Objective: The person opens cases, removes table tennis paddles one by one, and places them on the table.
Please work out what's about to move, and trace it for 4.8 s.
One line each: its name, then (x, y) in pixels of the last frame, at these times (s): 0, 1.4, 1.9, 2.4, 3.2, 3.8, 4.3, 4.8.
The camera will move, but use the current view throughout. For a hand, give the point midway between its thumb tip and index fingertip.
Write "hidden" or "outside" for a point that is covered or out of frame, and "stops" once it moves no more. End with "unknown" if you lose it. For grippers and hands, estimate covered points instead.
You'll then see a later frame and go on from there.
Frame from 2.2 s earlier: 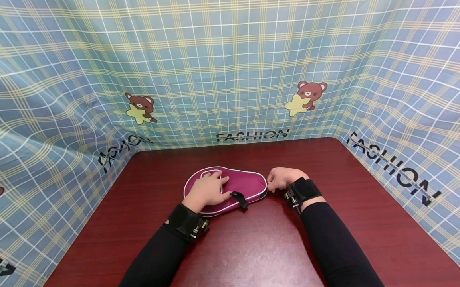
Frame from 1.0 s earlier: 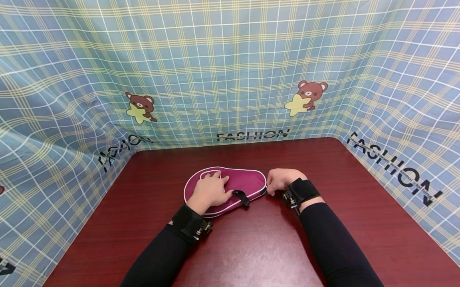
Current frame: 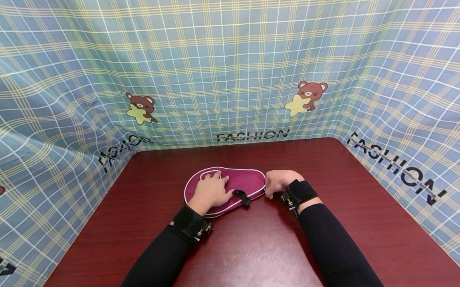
right hand: (272, 196) (268, 199) (264, 190) (260, 180) (258, 182) (254, 181) (256, 184) (253, 178)

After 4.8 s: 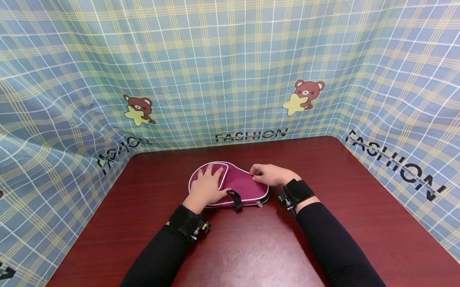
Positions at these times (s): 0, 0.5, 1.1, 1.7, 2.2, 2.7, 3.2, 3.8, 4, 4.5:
magenta zippered paddle case: (229, 185) (229, 185) (232, 186) (231, 186) (232, 187) (236, 188) stops
right hand: (252, 178) (251, 179) (252, 187) (248, 180) (249, 184) (251, 186) (249, 182) (251, 187) stops

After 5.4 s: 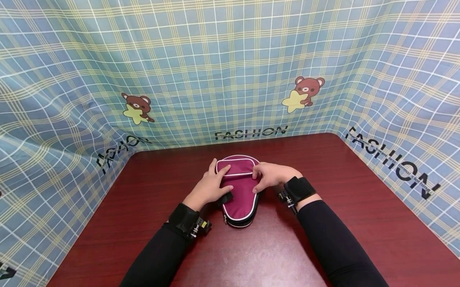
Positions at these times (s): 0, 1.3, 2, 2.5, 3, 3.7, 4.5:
magenta zippered paddle case: (238, 187) (237, 186) (236, 185) (231, 189) (222, 189) (216, 192) (215, 193)
left hand: (232, 176) (258, 207) (242, 188) (221, 165) (193, 155) (178, 177) (203, 182)

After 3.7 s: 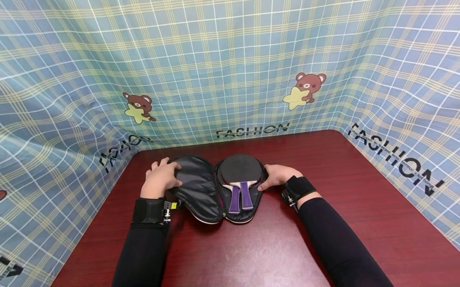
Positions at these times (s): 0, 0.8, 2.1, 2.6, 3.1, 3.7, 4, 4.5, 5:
black table tennis paddle with purple handle: (241, 175) (241, 175) (241, 175) (242, 174) (251, 161) (283, 152) (294, 151) (315, 148) (317, 157)
left hand: (180, 175) (205, 181) (215, 184) (217, 188) (217, 188) unknown
right hand: (261, 179) (261, 178) (242, 184) (244, 185) (255, 167) (287, 158) (301, 156) (320, 154) (322, 163)

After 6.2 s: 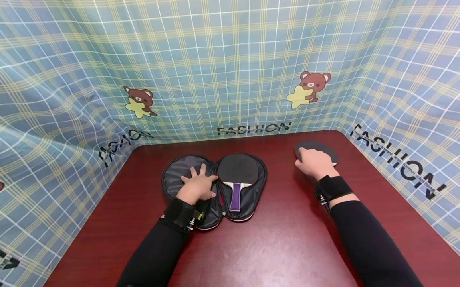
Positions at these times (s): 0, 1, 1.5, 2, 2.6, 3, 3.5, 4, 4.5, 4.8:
black table tennis paddle with purple handle: (238, 175) (238, 175) (237, 175) (240, 175) (239, 171) (245, 164) (261, 157) (270, 158) (273, 162) (278, 162)
right hand: (299, 159) (245, 171) (237, 183) (238, 185) (242, 182) (246, 169) (261, 162) (271, 163) (275, 166) (278, 166)

